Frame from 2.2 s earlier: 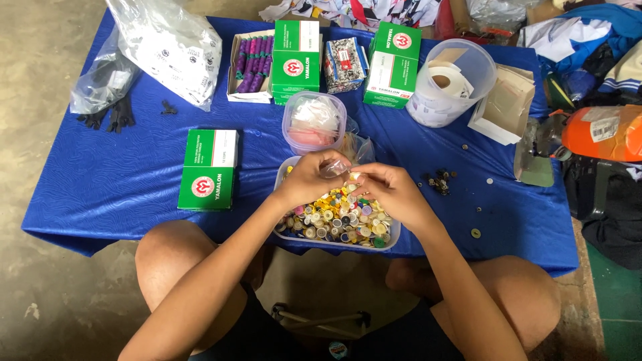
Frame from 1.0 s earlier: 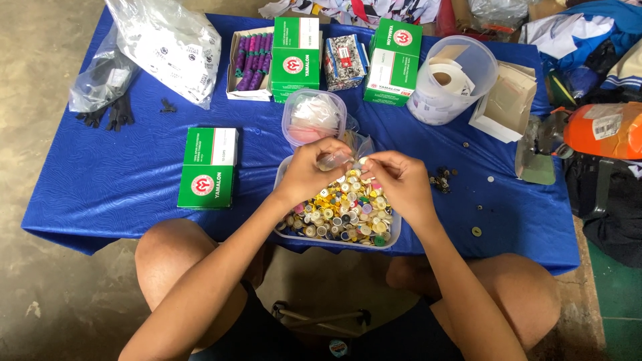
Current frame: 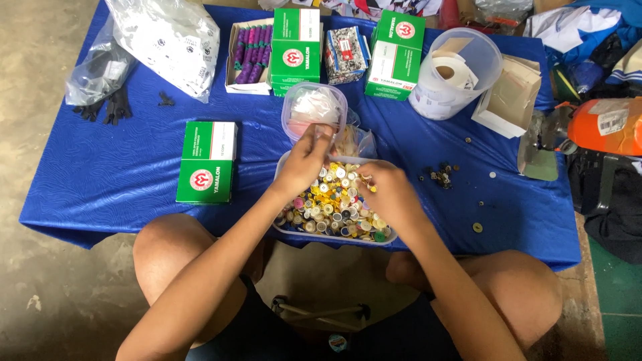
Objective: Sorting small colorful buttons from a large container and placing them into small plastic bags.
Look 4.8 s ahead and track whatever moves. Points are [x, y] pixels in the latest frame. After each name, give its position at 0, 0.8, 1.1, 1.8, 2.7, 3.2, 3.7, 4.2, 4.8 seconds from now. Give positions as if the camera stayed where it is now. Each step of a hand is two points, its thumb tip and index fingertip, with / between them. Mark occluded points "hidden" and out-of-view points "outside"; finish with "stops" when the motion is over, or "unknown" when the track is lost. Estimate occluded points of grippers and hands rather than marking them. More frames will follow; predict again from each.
small clear plastic bag: [325, 138] [337, 171] [333, 161] [338, 172] [334, 164] [334, 168] [333, 160] [330, 161] [326, 156]
small white button: hidden [356, 171] [354, 169] [342, 168] hidden hidden hidden hidden hidden
left hand: [327, 131]/[333, 133] [345, 182]/[345, 173] [346, 168]/[348, 163] [359, 185]/[360, 174] [343, 169]/[343, 165] [341, 173]/[347, 167] [344, 160]/[353, 153] [346, 170]/[351, 156] [343, 161]/[348, 152]
right hand: [358, 183]/[356, 171] [361, 174]/[357, 169] [360, 167]/[355, 162] [352, 169]/[342, 162] [357, 178]/[365, 173] [352, 177]/[354, 171] [352, 167]/[346, 160] [355, 161]/[351, 155] [361, 164]/[350, 156]

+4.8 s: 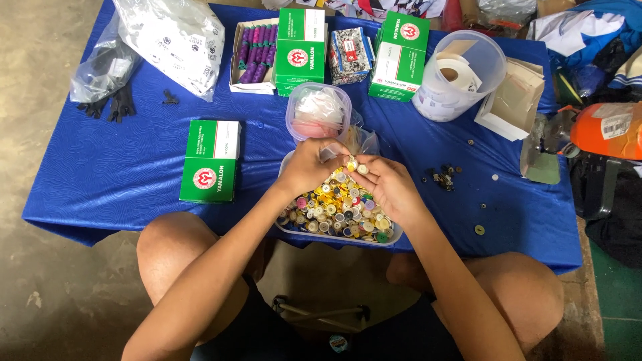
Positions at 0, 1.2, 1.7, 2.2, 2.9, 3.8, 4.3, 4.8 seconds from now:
small clear plastic bag: [330, 154] [340, 161] [340, 165] [340, 168] [342, 169] [344, 151] [342, 160] [342, 161]
cream and gold button: [362, 169] [363, 157] [349, 163] hidden hidden hidden hidden hidden
left hand: [347, 159]/[352, 151] [352, 170]/[355, 157] [363, 173]/[358, 166] [362, 176]/[357, 167] [361, 183]/[364, 171] [357, 168]/[348, 149] [355, 175]/[347, 156] [348, 174]/[348, 161]
right hand: [365, 163]/[354, 155] [366, 157]/[367, 147] [358, 162]/[348, 159] [356, 166]/[340, 162] [352, 171]/[344, 170] [357, 178]/[359, 174] [359, 172]/[357, 165] [357, 178]/[354, 164]

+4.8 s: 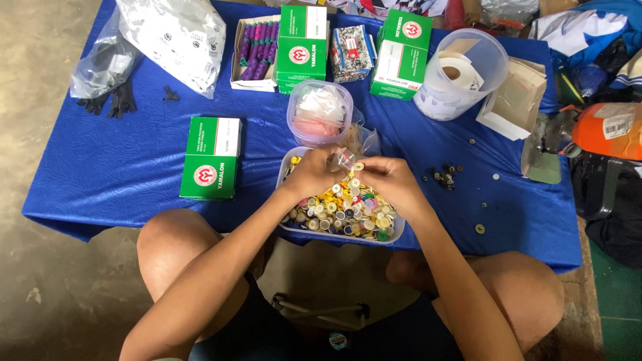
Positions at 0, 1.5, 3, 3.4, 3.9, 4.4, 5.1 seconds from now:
small clear plastic bag: [343, 159] [339, 149] [338, 165] [333, 155] [324, 169] [320, 165] [331, 170]
left hand: [350, 173]/[349, 159] [347, 167]/[343, 153] [350, 183]/[345, 174] [340, 170]/[333, 165] [312, 171]/[307, 165] [312, 171]/[312, 169] [320, 168]/[327, 166]
right hand: [358, 177]/[356, 163] [371, 164]/[366, 154] [356, 166]/[355, 159] [356, 168]/[350, 159] [330, 193]/[329, 186] [333, 188]/[324, 176] [350, 178]/[346, 177]

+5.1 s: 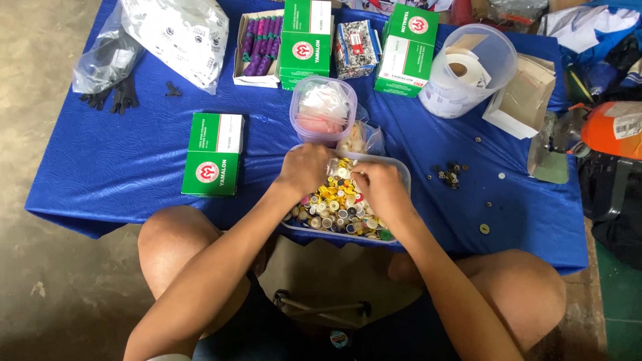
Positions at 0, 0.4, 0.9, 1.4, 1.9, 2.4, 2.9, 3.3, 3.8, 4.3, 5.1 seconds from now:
small clear plastic bag: [334, 167] [336, 170] [335, 160] [332, 152] [335, 151] [342, 163] [336, 158] stops
small white button: hidden hidden [352, 168] [353, 162] [359, 155] hidden hidden hidden hidden hidden hidden
left hand: [323, 165]/[330, 164] [322, 170]/[332, 167] [346, 173]/[346, 164] [346, 163]/[349, 158] [356, 167]/[352, 160] [360, 180]/[354, 175] [342, 169]/[337, 163] [336, 171]/[336, 162] [321, 169]/[323, 172] [319, 168]/[322, 170] [348, 169]/[352, 158]
right hand: [353, 176]/[349, 175] [360, 177]/[358, 178] [359, 173]/[354, 165] [361, 169]/[358, 157] [362, 161]/[357, 150] [353, 163]/[341, 151] [357, 177]/[358, 171] [363, 174]/[360, 170] [369, 175]/[358, 168] [360, 173]/[358, 168] [358, 166]/[352, 158]

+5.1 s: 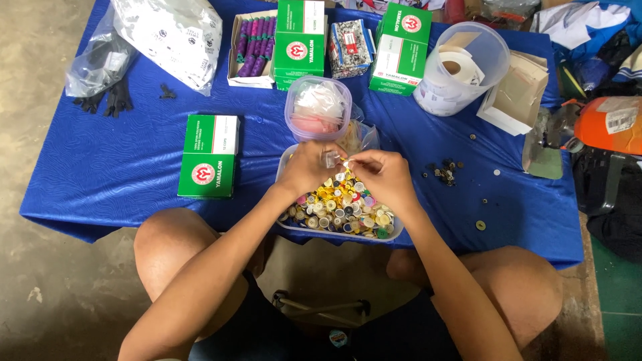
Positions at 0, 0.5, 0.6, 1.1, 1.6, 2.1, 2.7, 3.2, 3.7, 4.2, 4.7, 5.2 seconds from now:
small clear plastic bag: [332, 158] [335, 163] [336, 162] [336, 159] [343, 154] [312, 118] [321, 124] [338, 145] [335, 142] [335, 140] [340, 150] [344, 157]
round white button: hidden hidden hidden hidden hidden hidden hidden [352, 163] [350, 157] [353, 153] [360, 146] [381, 154]
left hand: [343, 170]/[348, 158] [354, 179]/[349, 169] [355, 177]/[354, 169] [356, 173]/[356, 162] [353, 169]/[355, 157] [338, 119]/[313, 110] [341, 131]/[323, 126] [347, 162]/[343, 160] [340, 160]/[344, 154] [347, 156]/[351, 148] [349, 168]/[347, 150] [352, 174]/[344, 155]
right hand: [353, 167]/[348, 158] [346, 166]/[334, 158] [347, 168]/[335, 154] [347, 161]/[340, 151] [360, 153]/[358, 148] [305, 192]/[292, 173] [294, 195]/[289, 192] [346, 173]/[349, 157] [352, 164]/[349, 153] [354, 157]/[352, 150] [364, 151]/[362, 145] [384, 159]/[363, 138]

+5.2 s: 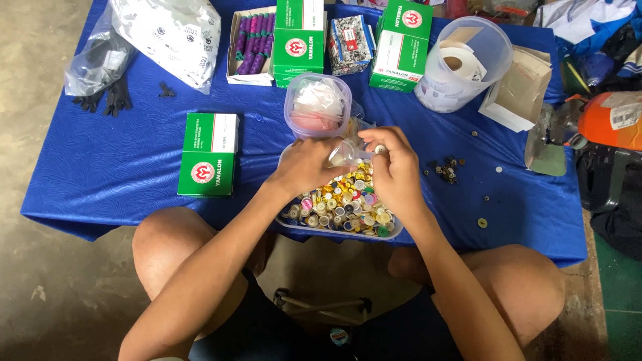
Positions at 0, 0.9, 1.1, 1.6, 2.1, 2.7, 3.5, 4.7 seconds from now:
small clear plastic bag: [343, 153] [298, 104] [309, 104] [312, 107] [311, 114] [330, 137] [325, 137] [307, 106]
left hand: [351, 171]/[343, 151] [310, 98]/[308, 107] [318, 103]/[314, 111] [326, 108]/[320, 112] [323, 118]/[318, 119] [349, 148]/[349, 141] [347, 150]/[336, 139] [317, 105]/[312, 94]
right hand: [383, 154]/[362, 133] [307, 180]/[300, 168] [296, 183]/[289, 165] [294, 178]/[294, 178] [310, 160]/[315, 150] [355, 142]/[347, 138] [368, 137]/[356, 131] [333, 161]/[321, 151]

